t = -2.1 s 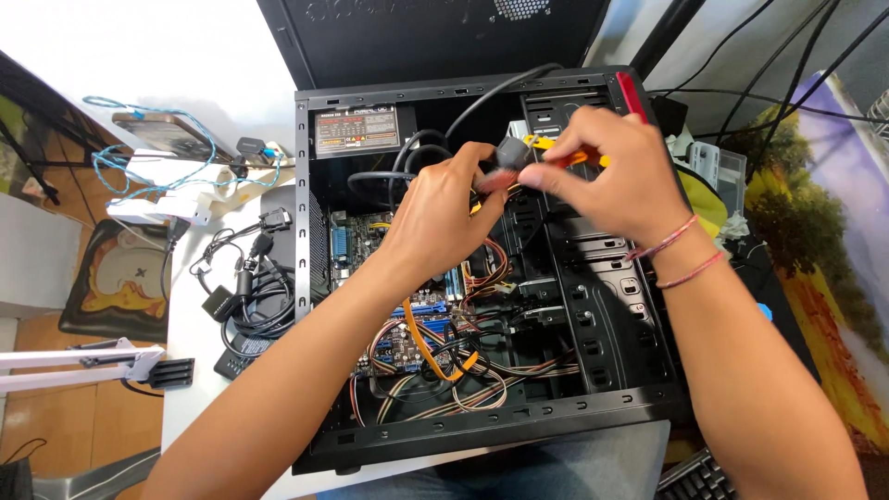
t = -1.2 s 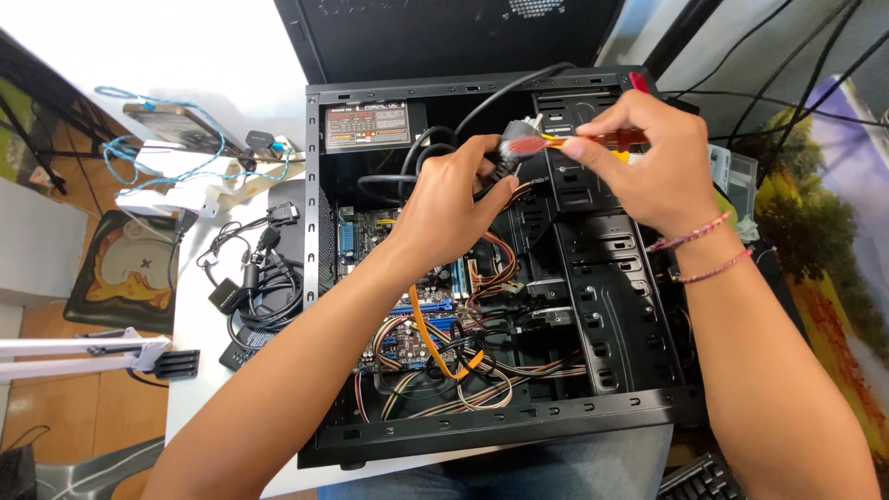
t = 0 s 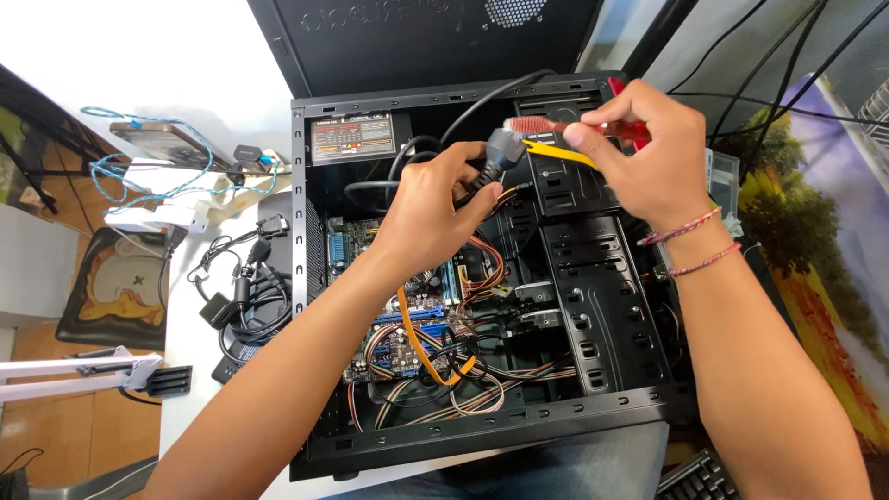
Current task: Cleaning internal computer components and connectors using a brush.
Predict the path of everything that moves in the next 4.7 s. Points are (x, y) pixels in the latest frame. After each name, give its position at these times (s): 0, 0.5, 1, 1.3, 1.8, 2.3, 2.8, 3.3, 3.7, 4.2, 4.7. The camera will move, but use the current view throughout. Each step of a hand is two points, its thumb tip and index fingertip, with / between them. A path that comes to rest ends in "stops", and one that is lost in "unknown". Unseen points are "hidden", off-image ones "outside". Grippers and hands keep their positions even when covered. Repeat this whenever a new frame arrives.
red toothbrush: (597, 129) (592, 135) (555, 152) (584, 141) (584, 144) (570, 155) (563, 166) (567, 148) (575, 144) (573, 152) (576, 140)
black power cord with plug: (503, 149) (495, 152) (502, 173) (505, 169) (508, 170) (508, 179) (500, 185) (501, 163) (501, 154) (508, 156) (503, 149)
left hand: (497, 189)/(485, 151) (499, 179)/(480, 157) (498, 199)/(481, 169) (497, 199)/(483, 165) (499, 198)/(484, 167) (499, 206)/(489, 130) (500, 201)/(491, 127) (499, 190)/(492, 147) (492, 184)/(486, 136) (495, 184)/(492, 138) (487, 177)/(484, 126)
right hand: (571, 130)/(594, 126) (559, 142)/(583, 137) (540, 165)/(570, 150) (553, 151)/(584, 147) (553, 151)/(585, 146) (543, 163)/(573, 158) (537, 184)/(566, 168) (545, 163)/(574, 147) (546, 158)/(581, 147) (544, 171)/(576, 158) (545, 154)/(578, 146)

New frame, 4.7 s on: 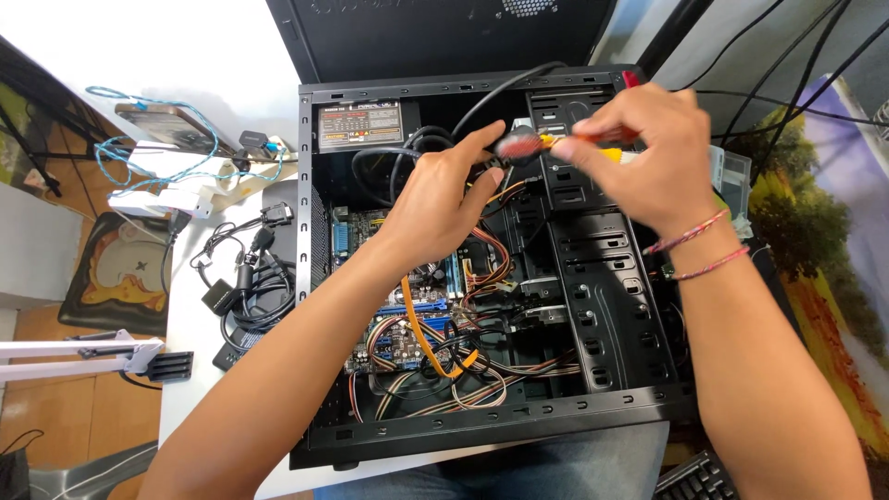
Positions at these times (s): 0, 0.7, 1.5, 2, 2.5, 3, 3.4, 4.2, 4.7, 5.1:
red toothbrush: (590, 137) (594, 136) (582, 140) (569, 138) (572, 142) (573, 143) (571, 147) (577, 147) (582, 142) (572, 150)
black power cord with plug: (517, 144) (516, 133) (512, 121) (503, 102) (503, 94) (509, 98) stops
left hand: (499, 172)/(498, 121) (495, 166)/(492, 118) (484, 137)/(499, 111) (462, 120)/(488, 93) (476, 135)/(482, 80) (488, 147)/(486, 81) (492, 153)/(490, 86) (493, 153)/(489, 79) stops
right hand: (558, 150)/(592, 143) (562, 142)/(590, 133) (549, 149)/(576, 137) (550, 141)/(565, 132) (552, 145)/(561, 135) (550, 149)/(563, 140) (547, 152)/(559, 140) (551, 152)/(563, 145) (558, 148)/(571, 140) (548, 157)/(561, 149)

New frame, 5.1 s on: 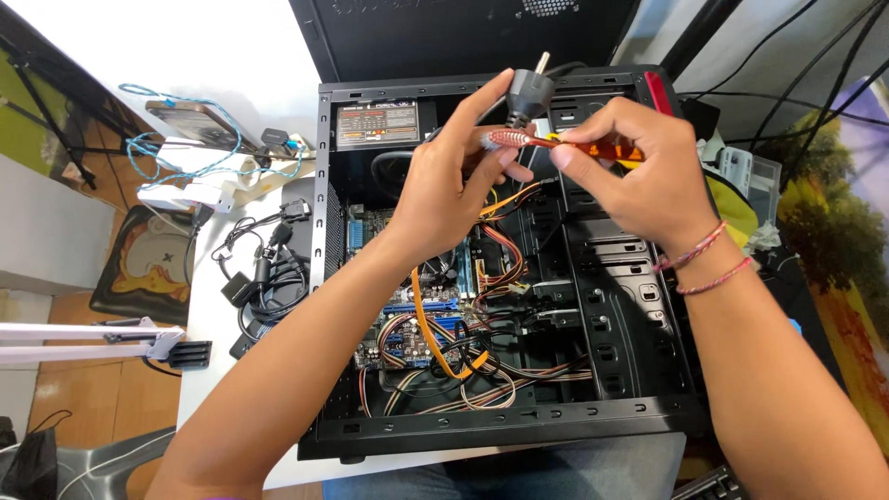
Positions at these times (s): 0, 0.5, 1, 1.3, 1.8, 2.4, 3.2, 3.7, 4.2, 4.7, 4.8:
red toothbrush: (586, 147) (590, 142) (609, 131) (604, 131) (613, 133) (599, 142) (604, 141) (618, 131) (613, 128) (610, 122) (595, 126)
left hand: (511, 151)/(505, 73) (512, 150)/(504, 70) (512, 152)/(502, 72) (512, 156)/(496, 69) (511, 156)/(486, 63) (506, 159)/(494, 70) (513, 156)/(497, 70) (515, 154)/(505, 80) (497, 124)/(505, 84) (482, 110)/(500, 84) (486, 114)/(506, 87)
right hand: (561, 154)/(576, 146) (570, 143)/(581, 135) (583, 131)/(596, 131) (584, 133)/(593, 126) (592, 134)/(602, 130) (572, 145)/(588, 135) (574, 145)/(591, 134) (591, 134)/(605, 124) (586, 131)/(600, 121) (578, 122)/(598, 112) (566, 124)/(584, 117)

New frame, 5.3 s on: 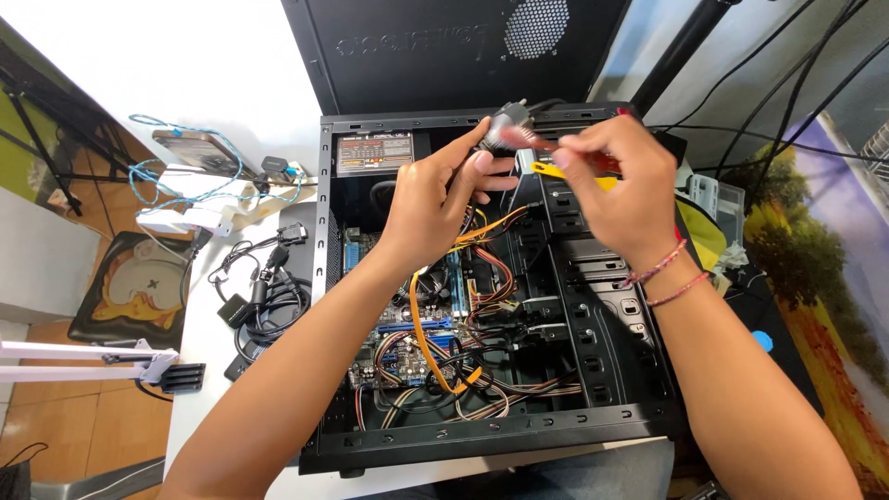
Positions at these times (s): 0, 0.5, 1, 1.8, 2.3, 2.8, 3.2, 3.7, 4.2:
red toothbrush: (583, 154) (589, 146) (586, 152) (581, 204) (596, 170) (592, 177) (583, 194) (583, 180) (585, 176)
black power cord with plug: (508, 125) (510, 132) (508, 130) (523, 176) (525, 185) (525, 198) (525, 191) (518, 184) (523, 197)
left hand: (485, 154)/(488, 117) (493, 162)/(488, 124) (486, 157)/(488, 124) (513, 189)/(511, 168) (515, 208)/(513, 169) (523, 223)/(518, 187) (517, 221)/(518, 183) (512, 208)/(507, 174) (522, 221)/(513, 185)
right hand: (558, 152)/(574, 146) (568, 146)/(584, 149) (563, 154)/(579, 148) (527, 206)/(525, 156) (558, 196)/(559, 155) (553, 182)/(577, 179) (545, 214)/(578, 203) (548, 195)/(589, 188) (546, 191)/(585, 181)

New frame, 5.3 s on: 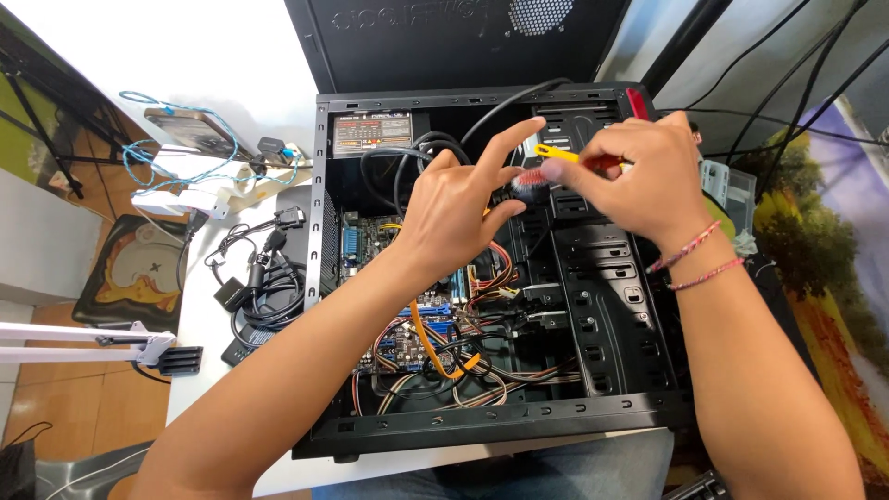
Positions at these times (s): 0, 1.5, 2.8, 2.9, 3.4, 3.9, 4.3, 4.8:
red toothbrush: (590, 165) (594, 158) (600, 149) (605, 142) (592, 150) (591, 154) (586, 156) (592, 151)
black power cord with plug: (528, 185) (521, 168) (525, 146) stops
left hand: (525, 212)/(528, 120) (517, 194)/(520, 128) (511, 159)/(517, 119) stops
right hand: (544, 176)/(587, 177) (559, 172)/(596, 162) (561, 159)/(599, 163) (569, 148)/(602, 156) (549, 178)/(589, 162) (550, 181)/(593, 163) (547, 180)/(591, 162) (551, 169)/(592, 164)

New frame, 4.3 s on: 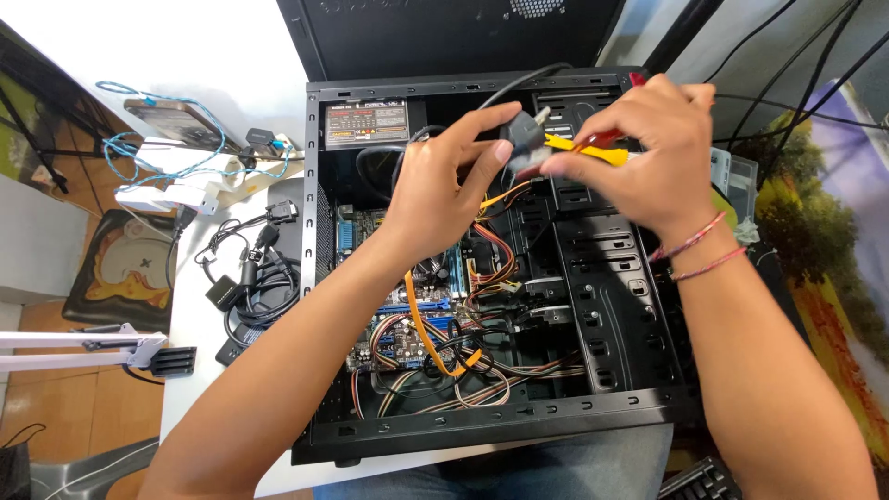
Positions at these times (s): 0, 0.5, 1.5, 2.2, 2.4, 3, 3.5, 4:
red toothbrush: (586, 146) (592, 141) (596, 142) (607, 133) (645, 111) (606, 138) (596, 138) (570, 154)
black power cord with plug: (524, 133) (522, 137) (516, 145) (521, 152) (526, 153) (514, 140) stops
left hand: (507, 149)/(510, 104) (507, 151)/(511, 106) (501, 157)/(507, 122) (510, 166)/(518, 128) (526, 180)/(521, 126) (506, 151)/(506, 137) (498, 136)/(497, 145) (499, 136)/(497, 152)
right hand: (546, 171)/(591, 152) (550, 159)/(592, 154) (560, 168)/(599, 153) (564, 138)/(592, 138) (612, 106)/(620, 120) (570, 143)/(584, 138) (560, 160)/(584, 147) (536, 180)/(564, 159)

